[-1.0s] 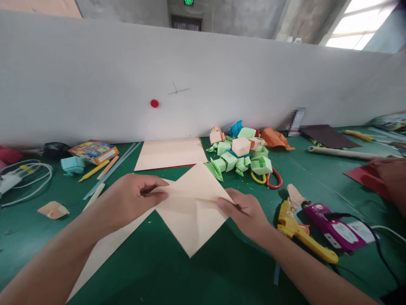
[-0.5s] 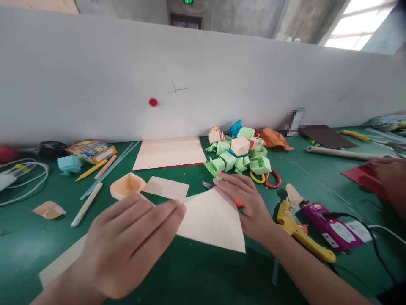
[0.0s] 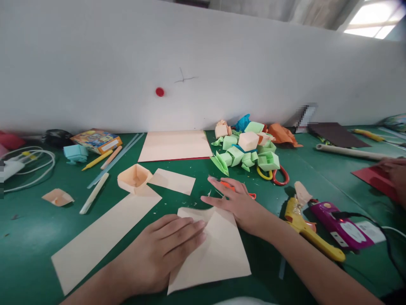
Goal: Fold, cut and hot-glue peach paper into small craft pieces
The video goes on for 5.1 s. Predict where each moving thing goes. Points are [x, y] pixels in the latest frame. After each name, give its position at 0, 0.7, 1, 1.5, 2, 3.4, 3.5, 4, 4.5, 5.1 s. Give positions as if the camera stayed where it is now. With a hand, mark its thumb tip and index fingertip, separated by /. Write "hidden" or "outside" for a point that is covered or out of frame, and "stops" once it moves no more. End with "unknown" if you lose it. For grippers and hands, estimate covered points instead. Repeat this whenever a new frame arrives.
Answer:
square peach paper sheet: [208, 246] [205, 238] [207, 238] [203, 223] [203, 219] [201, 216] stops
left hand: [180, 252]/[204, 240] [180, 248]/[203, 233] [184, 258]/[206, 240] [193, 224]/[194, 221] [188, 230]/[200, 224] [195, 246]/[208, 219] [197, 251]/[208, 219] stops
right hand: [222, 208]/[201, 199] [235, 228]/[207, 229] [236, 236]/[220, 238] [229, 231]/[231, 234] [222, 218]/[218, 213] [220, 226]/[201, 214] [220, 226]/[201, 214] [219, 231]/[201, 214] [218, 236]/[203, 216] [212, 266]/[205, 218]

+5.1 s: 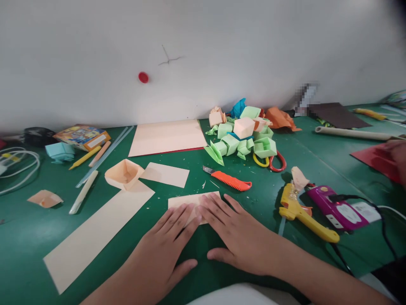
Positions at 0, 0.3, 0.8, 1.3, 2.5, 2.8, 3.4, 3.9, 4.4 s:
right hand: [206, 257]/[199, 211] [206, 257]/[198, 211] [205, 257]/[198, 210] [206, 256]/[198, 210] [217, 222]/[227, 232] [227, 213]/[243, 233] [219, 218]/[213, 226] [224, 225]/[210, 226] [226, 226]/[209, 225]

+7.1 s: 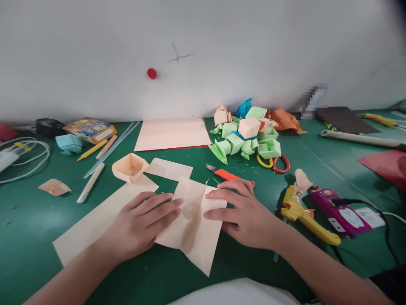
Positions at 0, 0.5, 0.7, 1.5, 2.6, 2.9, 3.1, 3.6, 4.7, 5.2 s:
square peach paper sheet: [194, 220] [194, 211] [194, 203] [199, 203] stops
left hand: [155, 218]/[182, 214] [164, 217]/[182, 218] [168, 215]/[178, 219] [179, 226]/[194, 218] [182, 234]/[198, 210] [185, 245]/[197, 210] [186, 243]/[197, 210] [189, 240]/[199, 209] [181, 229]/[192, 214] [180, 227]/[193, 215]
right hand: [220, 214]/[207, 218] [228, 215]/[215, 219] [223, 211]/[216, 218] [221, 205]/[230, 212] [217, 225]/[202, 207] [219, 227]/[202, 207] [219, 228]/[201, 206] [219, 228]/[200, 203] [214, 235]/[198, 213] [213, 237]/[197, 214]

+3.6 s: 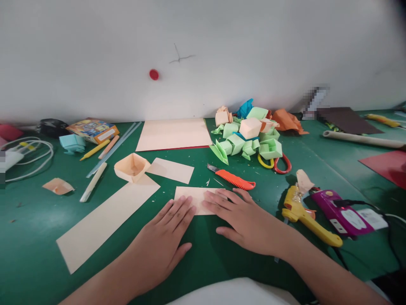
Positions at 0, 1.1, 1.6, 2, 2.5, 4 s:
left hand: [190, 240]/[200, 209] [182, 228]/[193, 214] [181, 227]/[194, 215] [179, 228]/[193, 214] [170, 216]/[176, 217] [176, 217]/[188, 212]
right hand: [220, 228]/[201, 203] [215, 235]/[199, 213] [214, 236]/[198, 214] [221, 220]/[212, 220] [231, 213]/[245, 234] [222, 208]/[213, 198]

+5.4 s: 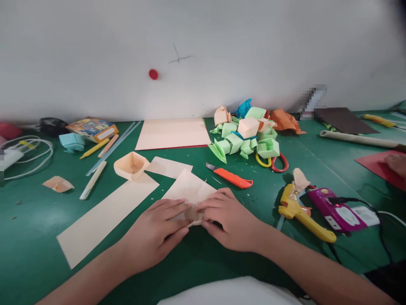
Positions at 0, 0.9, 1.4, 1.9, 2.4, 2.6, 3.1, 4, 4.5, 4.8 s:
square peach paper sheet: [192, 198] [192, 201] [190, 207] [186, 203] stops
left hand: [184, 227]/[196, 222] [182, 220]/[190, 213] [186, 238]/[189, 245] [182, 228]/[182, 233] [184, 232]/[191, 227] [183, 230]/[190, 225] [185, 229]/[193, 226] [171, 233]/[178, 242] [181, 242]/[186, 239] [180, 238]/[185, 243]
right hand: [206, 222]/[209, 230] [200, 216]/[194, 205] [207, 239]/[212, 236] [205, 224]/[201, 215] [201, 219]/[199, 211] [202, 228]/[194, 216] [204, 223]/[193, 214] [204, 222]/[193, 213] [204, 232]/[188, 220] [203, 232]/[192, 231]

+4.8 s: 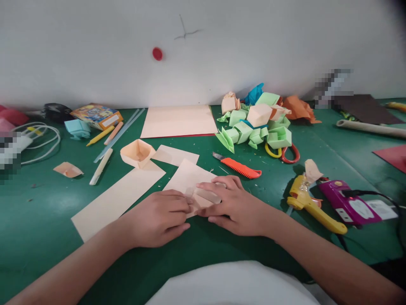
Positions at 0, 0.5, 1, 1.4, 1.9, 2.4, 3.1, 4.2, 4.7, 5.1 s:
square peach paper sheet: [193, 188] [194, 189] [192, 186] [194, 180] [197, 180] [200, 186] stops
left hand: [188, 223]/[192, 228] [175, 230]/[188, 228] [186, 218]/[197, 217] [175, 202]/[194, 204] [171, 199]/[198, 202] [179, 203]/[194, 202] [187, 219]/[206, 213] [186, 222]/[209, 218] stops
right hand: [209, 218]/[199, 217] [228, 207]/[222, 213] [232, 187]/[216, 179] [227, 190]/[223, 194] [234, 184]/[217, 186] [220, 206]/[216, 209] [213, 193]/[201, 181] [208, 189]/[199, 177] stops

